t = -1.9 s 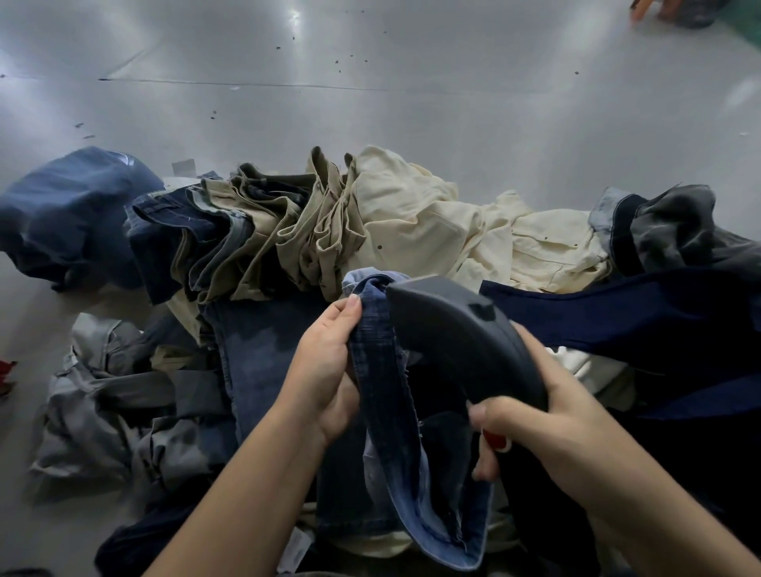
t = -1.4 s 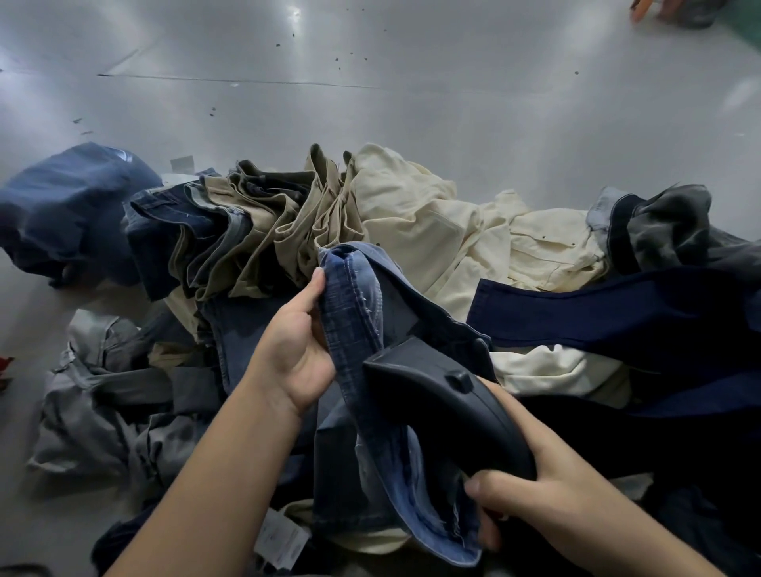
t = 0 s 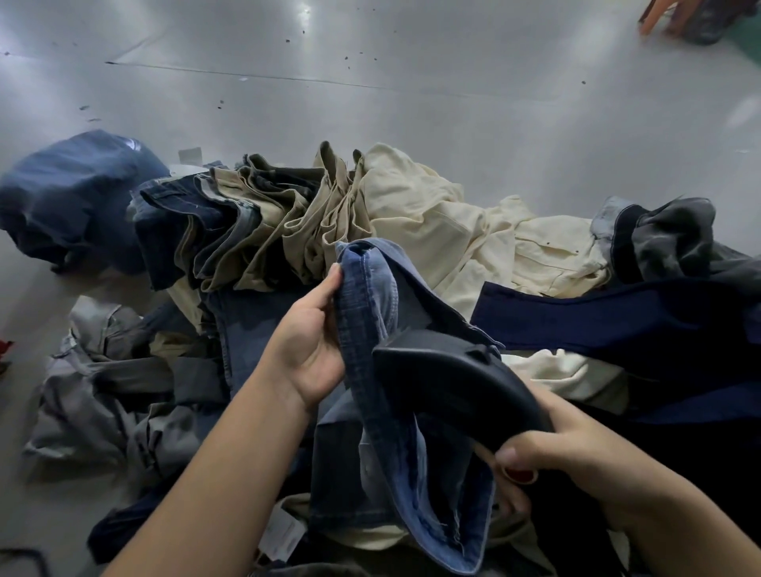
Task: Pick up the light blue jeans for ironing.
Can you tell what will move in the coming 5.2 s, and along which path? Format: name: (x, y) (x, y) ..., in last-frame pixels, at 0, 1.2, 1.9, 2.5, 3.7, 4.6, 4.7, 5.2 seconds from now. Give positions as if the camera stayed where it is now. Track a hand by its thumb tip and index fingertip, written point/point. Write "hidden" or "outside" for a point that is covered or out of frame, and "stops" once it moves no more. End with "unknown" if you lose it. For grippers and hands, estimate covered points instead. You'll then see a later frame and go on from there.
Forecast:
light blue jeans: (390, 422) (427, 396) (390, 378) (422, 377) (413, 388) (403, 351) (390, 347) (419, 374)
black handheld garment tool with hose: (482, 399) (540, 334) (537, 337) (562, 341) (492, 354) (524, 384) (505, 399) (508, 365)
left hand: (343, 265)/(380, 268) (366, 302)/(388, 318) (481, 387)/(424, 361) (348, 314)/(382, 322) (403, 365)/(421, 364) (370, 297)/(386, 286) (375, 298)/(389, 286) (402, 318)/(428, 307)
right hand: (500, 464)/(455, 391) (525, 387)/(507, 315) (513, 370)/(510, 310) (542, 382)/(526, 307) (468, 404)/(487, 305) (541, 468)/(494, 376) (515, 482)/(487, 380) (517, 431)/(495, 400)

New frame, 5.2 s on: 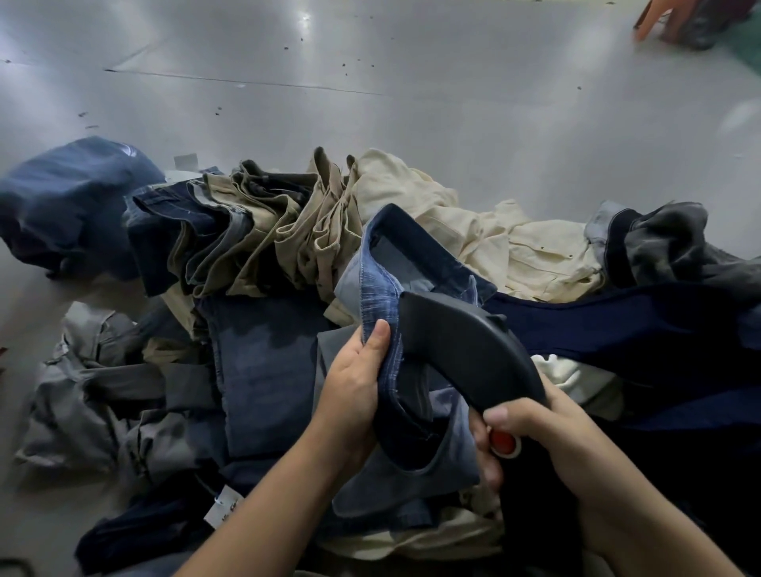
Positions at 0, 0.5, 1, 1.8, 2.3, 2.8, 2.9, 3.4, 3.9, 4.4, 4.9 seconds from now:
light blue jeans: (404, 381) (393, 395) (395, 407) (419, 388) (409, 425) (422, 392) (414, 373) (394, 377) (406, 373) (427, 367) (446, 394)
black handheld garment tool with hose: (490, 371) (472, 389) (463, 392) (515, 349) (471, 400) (523, 347) (575, 332) (481, 344) (546, 313) (622, 284) (618, 258)
left hand: (387, 323)/(414, 313) (378, 317)/(401, 314) (381, 324)/(410, 327) (405, 341)/(437, 348) (398, 340)/(427, 349) (396, 328)/(436, 336) (369, 311)/(424, 325) (384, 304)/(436, 320) (382, 407)/(424, 373) (371, 399)/(387, 394) (498, 340)/(494, 317)
right hand: (497, 439)/(478, 407) (482, 460)/(454, 395) (476, 469)/(444, 385) (497, 395)/(482, 336) (471, 464)/(441, 369) (502, 400)/(493, 337) (544, 385)/(550, 344) (452, 389)/(459, 299) (517, 350)/(521, 292) (584, 338)/(559, 327) (587, 309)/(565, 304)

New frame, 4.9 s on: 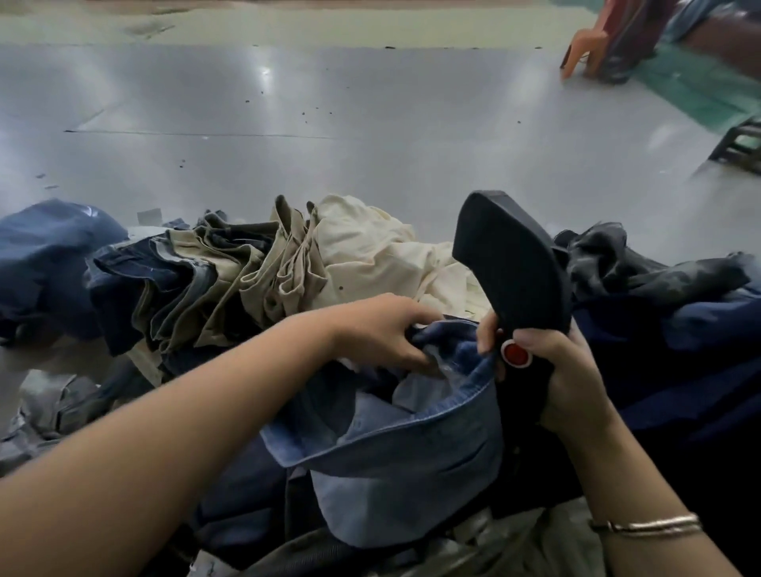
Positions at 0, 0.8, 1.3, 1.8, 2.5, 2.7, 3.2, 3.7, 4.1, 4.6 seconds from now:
light blue jeans: (398, 428) (344, 415) (354, 380) (331, 401) (353, 441) (365, 439) (362, 457) (379, 444) (368, 459) (361, 462)
black handheld garment tool with hose: (526, 292) (498, 292) (531, 219) (459, 240) (400, 387) (407, 365) (408, 380) (499, 313) (422, 368) (403, 378)
left hand: (443, 370)/(440, 348) (437, 274)/(396, 297) (335, 278)/(369, 285) (313, 308)/(362, 329) (318, 332)/(386, 333) (351, 333)/(401, 338) (352, 364)/(389, 348) (365, 369)/(405, 379) (362, 357)/(401, 357) (332, 350)/(386, 355)
right hand: (506, 338)/(489, 334) (420, 314)/(531, 237) (498, 267)/(478, 244) (419, 247)/(426, 217) (385, 414)/(367, 339) (403, 382)/(386, 329) (418, 407)/(388, 337) (496, 294)/(467, 283) (414, 367)/(394, 325) (396, 388)/(380, 335)

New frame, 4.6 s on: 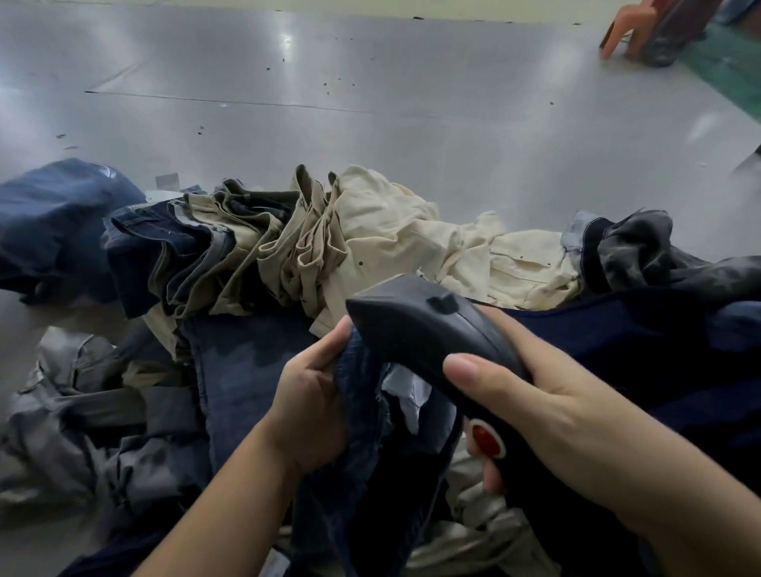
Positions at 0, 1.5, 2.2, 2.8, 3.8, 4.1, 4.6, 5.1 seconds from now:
light blue jeans: (386, 440) (372, 447) (375, 447) (372, 440) (370, 429) (364, 422) (380, 449) (377, 410)
black handheld garment tool with hose: (458, 351) (474, 302) (492, 351) (525, 330) (469, 339) (472, 315) (476, 317) (467, 361)
left hand: (361, 322)/(417, 331) (411, 351)/(434, 379) (385, 317)/(422, 322) (374, 311)/(413, 331) (368, 347)/(423, 358) (355, 320)/(389, 321) (414, 363)/(439, 387) (348, 306)/(404, 310)
right hand: (452, 361)/(431, 303) (433, 350)/(443, 284) (485, 426)/(450, 319) (500, 402)/(476, 306) (430, 384)/(441, 310) (430, 363)/(453, 285) (450, 372)/(443, 297) (464, 435)/(428, 347)

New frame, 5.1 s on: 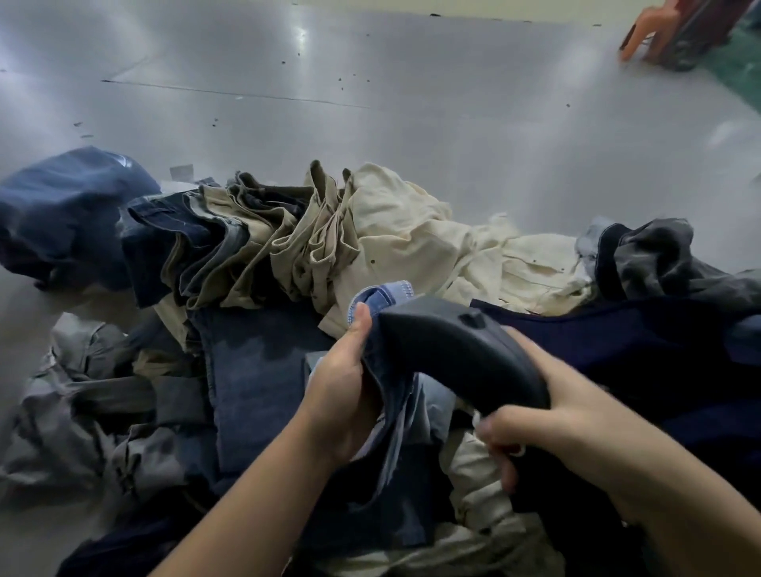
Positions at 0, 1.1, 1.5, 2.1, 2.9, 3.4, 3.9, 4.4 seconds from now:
light blue jeans: (390, 410) (361, 370) (360, 344) (391, 370) (399, 427) (420, 422) (412, 436) (414, 443)
black handheld garment tool with hose: (487, 366) (534, 303) (481, 331) (536, 326) (477, 285) (518, 281) (502, 304) (476, 317)
left hand: (365, 306)/(420, 312) (379, 217)/(369, 257) (318, 320)/(290, 312) (389, 407)/(402, 377) (416, 366)/(426, 361) (412, 358)/(430, 341) (449, 377)/(429, 404) (428, 402)/(431, 400)
right hand: (483, 441)/(448, 351) (493, 335)/(510, 282) (452, 359)/(465, 304) (491, 354)/(521, 300) (443, 348)/(446, 322) (482, 347)/(482, 336) (473, 367)/(476, 349) (454, 377)/(460, 349)

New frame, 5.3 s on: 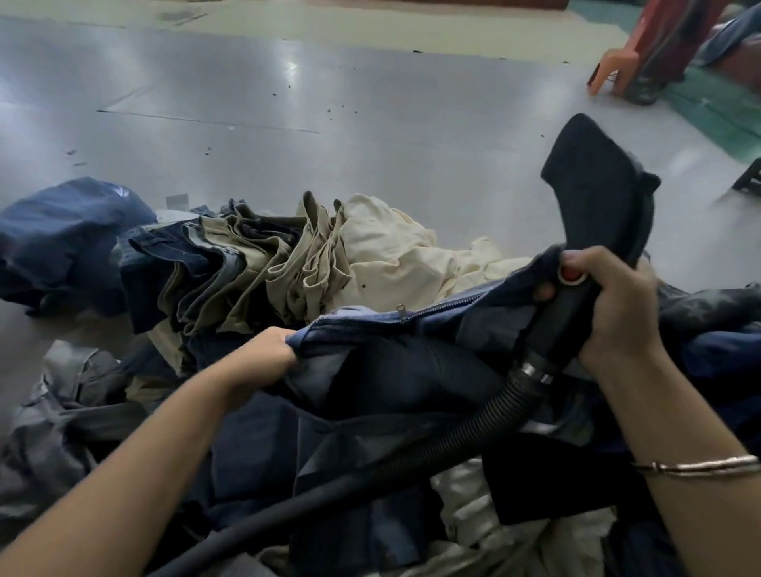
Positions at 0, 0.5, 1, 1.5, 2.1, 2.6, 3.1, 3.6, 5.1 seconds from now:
light blue jeans: (398, 369) (371, 380) (375, 394) (384, 292) (373, 353) (397, 373) (397, 395) (411, 379) (414, 356)
black handheld garment tool with hose: (601, 226) (495, 324) (486, 354) (527, 252) (461, 323) (545, 293) (533, 269) (509, 285) (549, 264)
left hand: (293, 376)/(321, 368) (316, 359)/(309, 338) (365, 379)/(353, 371) (324, 230)/(361, 231) (371, 351)/(404, 362) (331, 311)/(372, 315) (322, 338)/(338, 343) (413, 361)/(361, 356) (380, 394)/(392, 375)
right hand: (558, 257)/(571, 269) (464, 360)/(469, 360) (465, 396)/(465, 387) (471, 304)/(473, 299) (438, 383)/(443, 365) (515, 343)/(516, 340) (492, 331)/(496, 327) (479, 348)/(479, 344) (511, 307)/(513, 305)

